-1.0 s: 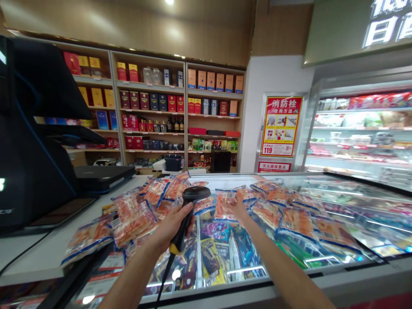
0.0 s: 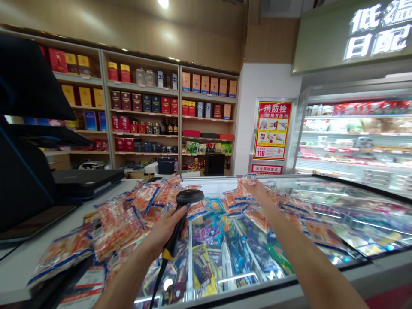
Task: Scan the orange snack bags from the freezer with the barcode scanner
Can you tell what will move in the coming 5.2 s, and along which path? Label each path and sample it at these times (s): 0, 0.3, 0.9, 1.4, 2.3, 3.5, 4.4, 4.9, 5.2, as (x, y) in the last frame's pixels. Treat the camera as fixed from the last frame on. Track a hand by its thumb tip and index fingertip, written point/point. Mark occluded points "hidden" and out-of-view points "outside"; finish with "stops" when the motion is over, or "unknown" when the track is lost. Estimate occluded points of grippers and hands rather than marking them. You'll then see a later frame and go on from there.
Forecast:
black and yellow barcode scanner: (181, 218) (168, 220) (156, 229) (175, 223) (193, 219) (165, 226) (178, 220) (165, 222) (156, 227)
orange snack bag: (246, 187) (254, 193) (256, 195) (256, 195) hidden hidden hidden hidden hidden
orange snack bag: (196, 209) (196, 209) (189, 211) (212, 200) (252, 182) (253, 193) hidden hidden hidden
orange snack bag: hidden hidden hidden hidden hidden (202, 199) (236, 186) (231, 188) (231, 188)
left hand: (186, 206)/(186, 219) (174, 209)/(174, 222) (164, 217)/(162, 230) (181, 212)/(181, 225) (199, 208)/(199, 221) (171, 213)/(173, 224) (183, 209)/(184, 221) (172, 210)/(173, 222) (161, 215)/(162, 230)
right hand: (245, 184)/(249, 182) (255, 188)/(264, 181) (200, 206)/(203, 212) (222, 202)/(221, 201) (261, 186)/(260, 184) (213, 200)/(211, 201) (237, 187)/(239, 183) (229, 192)/(230, 187) (196, 203)/(199, 211)

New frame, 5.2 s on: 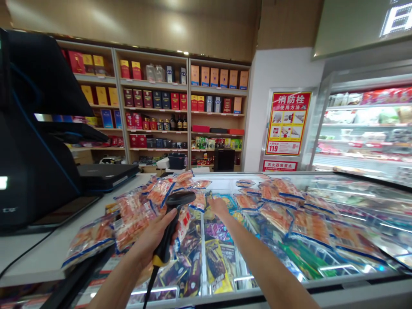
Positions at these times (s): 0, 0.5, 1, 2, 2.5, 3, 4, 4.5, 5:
black and yellow barcode scanner: (172, 221) (174, 223) (197, 219) (178, 221) (145, 234) (148, 233) (179, 229) (193, 224) (194, 224)
orange snack bag: (200, 202) (208, 198) (227, 198) hidden hidden hidden hidden hidden hidden
orange snack bag: hidden hidden hidden hidden (175, 228) (194, 219) (227, 203) hidden hidden
left hand: (177, 210)/(178, 224) (181, 211)/(182, 225) (202, 208)/(203, 220) (183, 209)/(185, 221) (152, 219)/(154, 229) (154, 219)/(157, 230) (184, 215)/(184, 226) (198, 211)/(198, 223) (199, 210)/(201, 221)
right hand: (209, 198)/(211, 207) (220, 199)/(219, 199) (235, 200)/(233, 201) (239, 184)/(240, 183) (187, 209)/(187, 222) unknown

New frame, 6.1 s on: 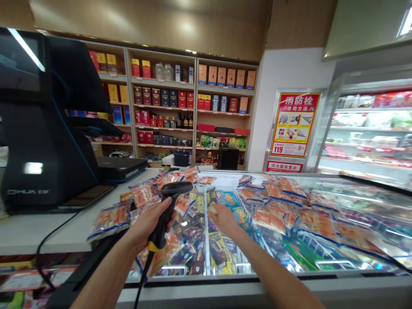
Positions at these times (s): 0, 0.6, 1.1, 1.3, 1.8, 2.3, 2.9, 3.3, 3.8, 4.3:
black and yellow barcode scanner: (167, 211) (157, 213) (180, 212) (180, 202) (193, 211) (204, 209) (158, 211) (143, 216) (172, 210) (190, 211)
orange snack bag: (164, 252) (186, 236) (215, 215) (221, 214) (235, 194) (241, 193) (251, 196) (252, 197) (252, 197) hidden
orange snack bag: (171, 182) (171, 182) (171, 182) (171, 182) (171, 182) (171, 182) (171, 182) (171, 184) (216, 191) (230, 190)
left hand: (172, 199)/(174, 212) (163, 202)/(165, 215) (187, 202)/(188, 211) (184, 189)/(186, 200) (197, 200)/(196, 211) (209, 198)/(209, 209) (164, 201)/(165, 211) (150, 204)/(152, 216) (178, 201)/(179, 212) (195, 201)/(194, 212)
right hand: (209, 213)/(210, 209) (206, 221)/(205, 224) (221, 212)/(224, 203) (225, 202)/(226, 196) (242, 191)/(246, 182) (249, 189)/(253, 183) (232, 184)/(232, 182) (182, 178)/(181, 184) (229, 183)/(225, 181) (245, 181)/(241, 180)

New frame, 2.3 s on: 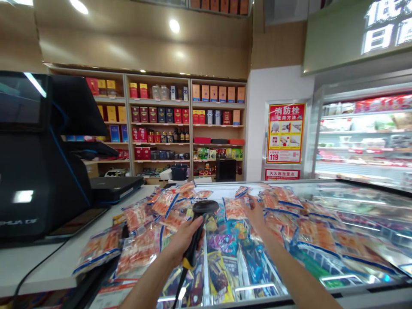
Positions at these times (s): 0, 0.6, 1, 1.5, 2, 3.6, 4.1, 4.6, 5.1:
black and yellow barcode scanner: (198, 228) (151, 234) (134, 242) (164, 233) (182, 232) (171, 230) (178, 232) (182, 227) (152, 233)
orange snack bag: (236, 208) (246, 210) (247, 211) (247, 211) hidden hidden hidden hidden hidden
orange snack bag: (164, 203) (164, 203) (165, 203) (211, 207) (226, 205) (252, 197) (252, 197) (252, 197) hidden
orange snack bag: hidden hidden hidden hidden hidden (213, 197) (235, 192) (259, 187) hidden
left hand: (202, 217)/(202, 229) (157, 223)/(157, 234) (142, 228)/(144, 241) (170, 222)/(172, 234) (187, 221)/(187, 233) (177, 218)/(177, 230) (183, 218)/(183, 232) (188, 215)/(188, 228) (161, 222)/(161, 234)
right hand: (245, 203)/(249, 195) (227, 198)/(228, 196) (177, 196)/(176, 201) (225, 197)/(221, 195) (240, 194)/(237, 193) (224, 201)/(223, 201) unknown

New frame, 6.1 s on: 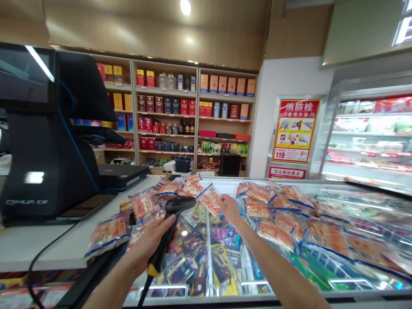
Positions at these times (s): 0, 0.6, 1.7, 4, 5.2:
black and yellow barcode scanner: (169, 227) (192, 218) (162, 215) (183, 214) (164, 212)
orange snack bag: (210, 200) (228, 198) (255, 183) hidden hidden
left hand: (177, 216)/(177, 229) (198, 207)/(198, 220) (168, 204)/(169, 219) (189, 203)/(189, 215) (169, 201)/(172, 214)
right hand: (220, 202)/(220, 203) (235, 196)/(234, 198) (204, 198)/(206, 192) unknown

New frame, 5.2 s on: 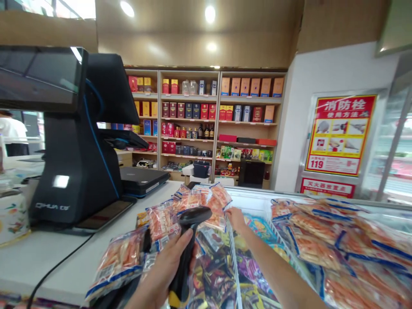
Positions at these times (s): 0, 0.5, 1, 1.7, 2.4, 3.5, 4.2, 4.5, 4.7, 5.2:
black and yellow barcode scanner: (187, 246) (187, 257) (198, 273) (215, 286) (237, 274) (259, 275) (185, 279) (167, 295) (176, 301) (217, 307)
orange snack bag: (220, 197) (237, 213) (244, 218) (257, 228) (259, 227) (387, 237) (387, 246) hidden hidden hidden
orange snack bag: hidden hidden hidden hidden hidden (220, 266) (220, 266) (232, 250) (238, 242) (268, 229)
left hand: (193, 229)/(197, 249) (194, 236)/(196, 255) (203, 248)/(204, 265) (225, 263)/(224, 282) (247, 254)/(248, 271) (269, 257)/(265, 270) (198, 263)/(196, 280) (180, 272)/(179, 293) (186, 279)/(188, 297) (225, 279)/(226, 301)
right hand: (227, 213)/(224, 214) (234, 213)/(238, 207) unknown

